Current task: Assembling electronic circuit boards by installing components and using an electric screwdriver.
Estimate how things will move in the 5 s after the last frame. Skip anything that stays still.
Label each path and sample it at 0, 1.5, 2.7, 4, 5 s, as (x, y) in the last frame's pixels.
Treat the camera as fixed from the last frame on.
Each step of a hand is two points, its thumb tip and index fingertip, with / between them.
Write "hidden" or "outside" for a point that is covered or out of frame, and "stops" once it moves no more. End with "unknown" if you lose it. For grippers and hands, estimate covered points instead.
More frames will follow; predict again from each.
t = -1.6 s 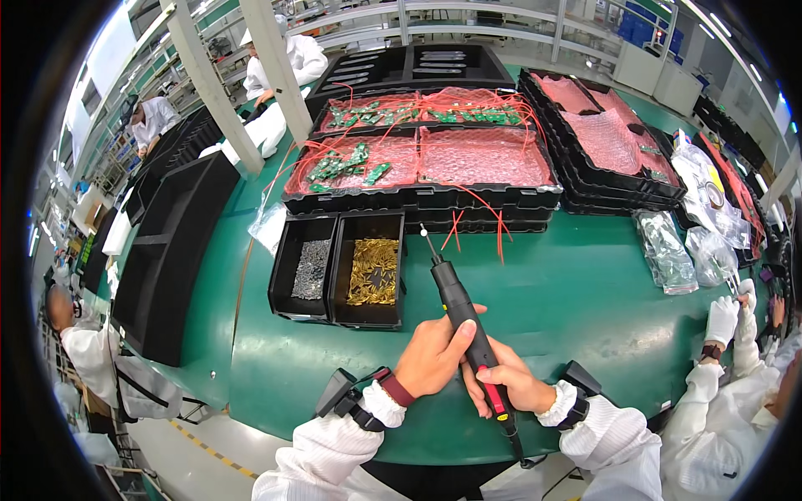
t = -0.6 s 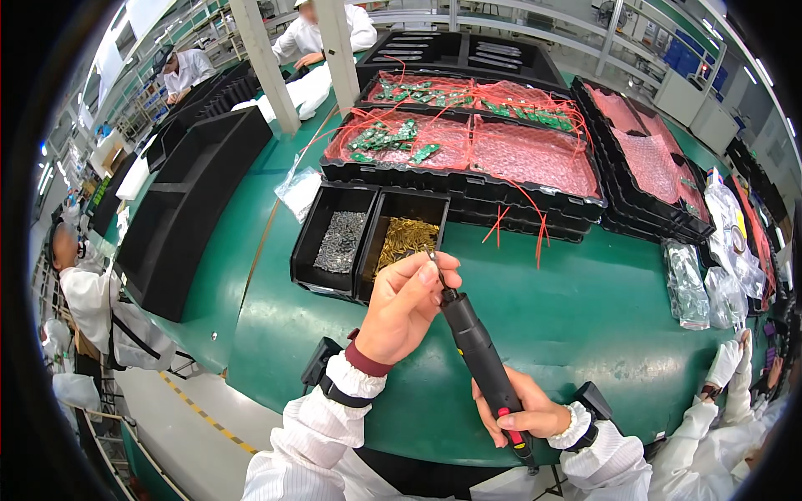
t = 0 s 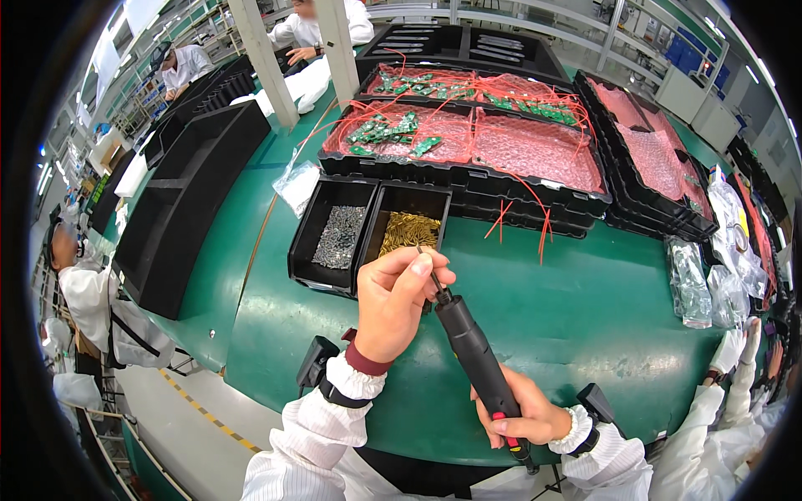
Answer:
left hand: (419, 260)/(441, 261) (404, 254)/(424, 257) (400, 244)/(426, 247) (401, 237)/(431, 237) (421, 247)/(437, 250)

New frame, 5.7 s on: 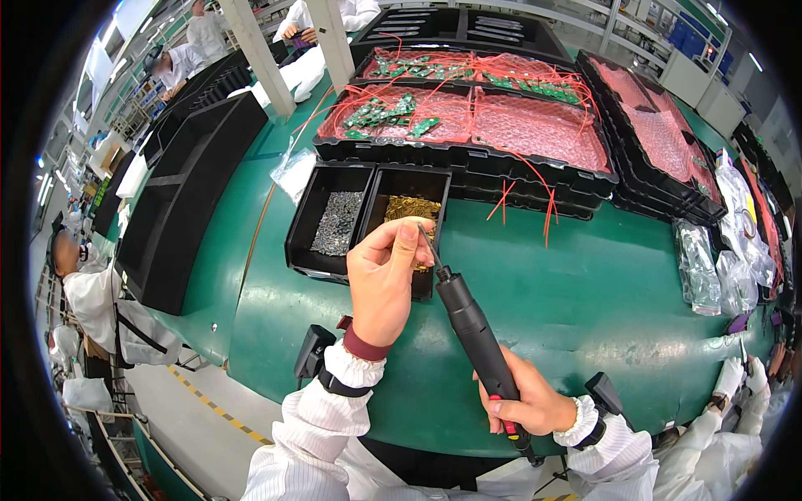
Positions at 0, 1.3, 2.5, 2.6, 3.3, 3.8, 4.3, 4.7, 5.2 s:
black electric screwdriver: (480, 342) (471, 356) (480, 347) (480, 347) (477, 345) (478, 343) (480, 342) stops
small round silver magnet: hidden (395, 214) (414, 229) (414, 229) hidden hidden hidden hidden hidden
left hand: (407, 223)/(430, 222) (383, 209)/(401, 221) (400, 223)/(425, 233) (400, 223)/(425, 233) (407, 225)/(423, 221) (407, 221)/(427, 223) (412, 226)/(435, 230) (417, 228)/(436, 231) (420, 227)/(440, 230)

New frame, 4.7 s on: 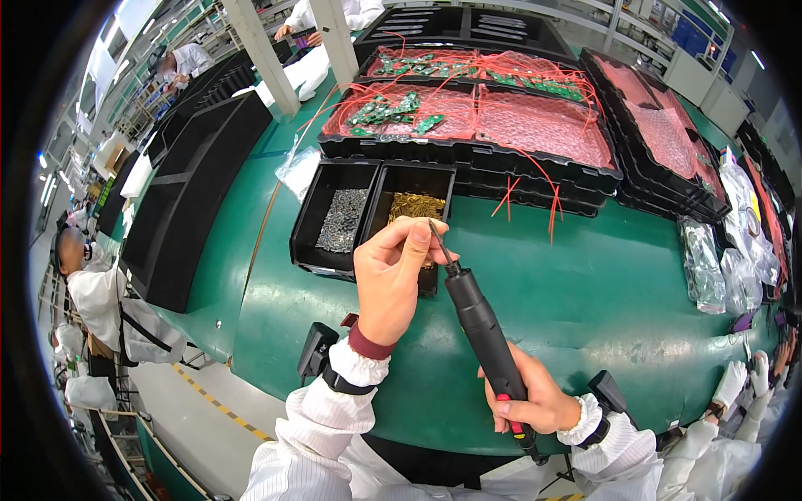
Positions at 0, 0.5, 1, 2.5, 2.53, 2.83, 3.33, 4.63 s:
left hand: (422, 224)/(441, 227) (425, 223)/(444, 226) (425, 226)/(456, 227) (429, 223)/(439, 213) (430, 224)/(437, 212) (425, 226)/(405, 225) (421, 258)/(397, 261) (426, 236)/(446, 240)
right hand: (495, 407)/(480, 373) (495, 403)/(480, 367) (500, 399)/(484, 362) (496, 401)/(481, 365) (496, 401)/(481, 366) (496, 400)/(481, 365) (497, 400)/(481, 366) (482, 397)/(474, 370)

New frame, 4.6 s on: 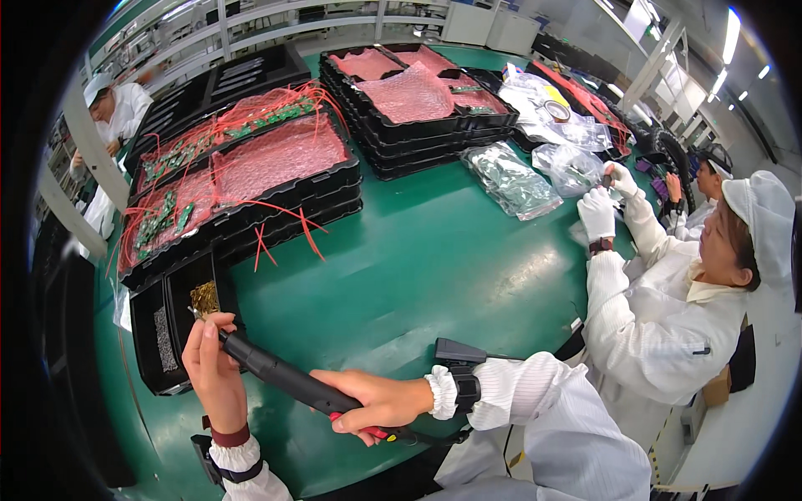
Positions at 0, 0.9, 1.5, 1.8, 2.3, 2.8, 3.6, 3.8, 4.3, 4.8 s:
black electric screwdriver: (291, 380) (310, 380) (305, 373) (301, 375) (301, 375) (304, 381) (303, 383) (304, 383) (311, 380) (303, 382)
small round silver magnet: hidden hidden (213, 294) (208, 300) (208, 303) (203, 313) (202, 311) (205, 309) (213, 306) (206, 308)
left hand: (205, 325)/(224, 317) (239, 326)/(262, 319) (244, 333)/(268, 317) (244, 334)/(264, 320) (242, 335)/(264, 322) (250, 350)/(263, 331) (230, 356)/(262, 332) (236, 353)/(264, 328) unknown
right hand: (338, 427)/(321, 408) (342, 424)/(316, 400) (350, 421)/(322, 400) (350, 423)/(321, 399) (351, 423)/(322, 399) (358, 422)/(330, 412) (350, 433)/(328, 410) stops

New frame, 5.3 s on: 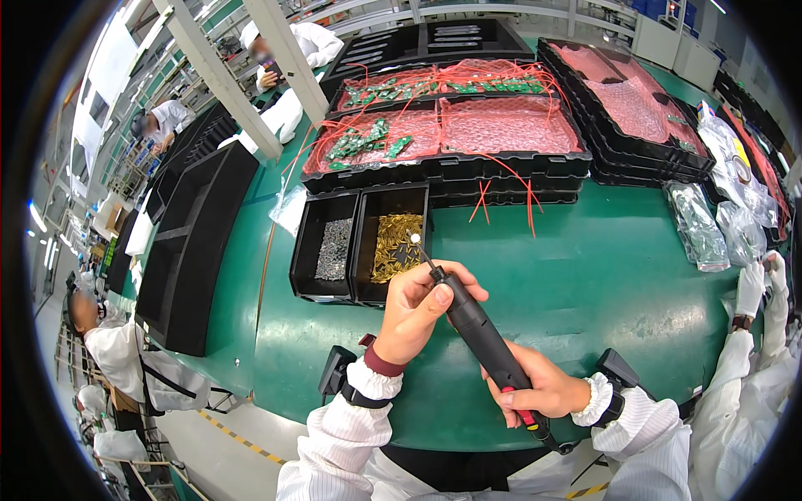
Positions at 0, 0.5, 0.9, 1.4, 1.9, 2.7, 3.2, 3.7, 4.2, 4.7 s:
black electric screwdriver: (485, 341) (486, 340) (486, 341) (485, 338) (487, 333) (498, 327) (496, 334) (506, 337) (484, 340) (452, 326)
right hand: (498, 400)/(484, 376) (498, 400)/(483, 375) (499, 400)/(484, 375) (499, 398)/(486, 375) (505, 394)/(490, 372) (518, 385)/(499, 359) (515, 388)/(499, 364) (520, 386)/(500, 364) (498, 394)/(474, 366) (473, 385)/(455, 364)

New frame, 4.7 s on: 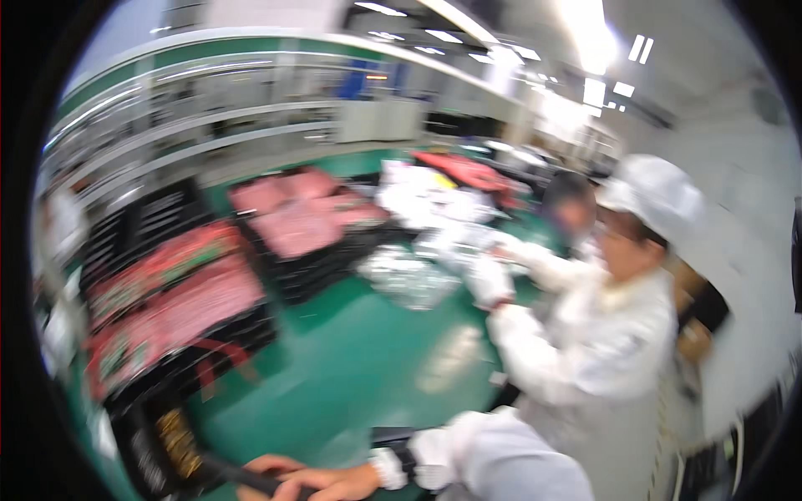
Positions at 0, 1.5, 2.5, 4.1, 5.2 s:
black electric screwdriver: (257, 480) (270, 483) (271, 486) (352, 479) (328, 466)
purple battery pack with circuit board: hidden (495, 274) (495, 274) (334, 347) hidden
left hand: (294, 486)/(291, 472) (309, 486)/(302, 472) (313, 492)/(305, 475) (327, 358)/(308, 350) unknown
right hand: outside outside outside (443, 487)/outside (377, 500)/(385, 492)

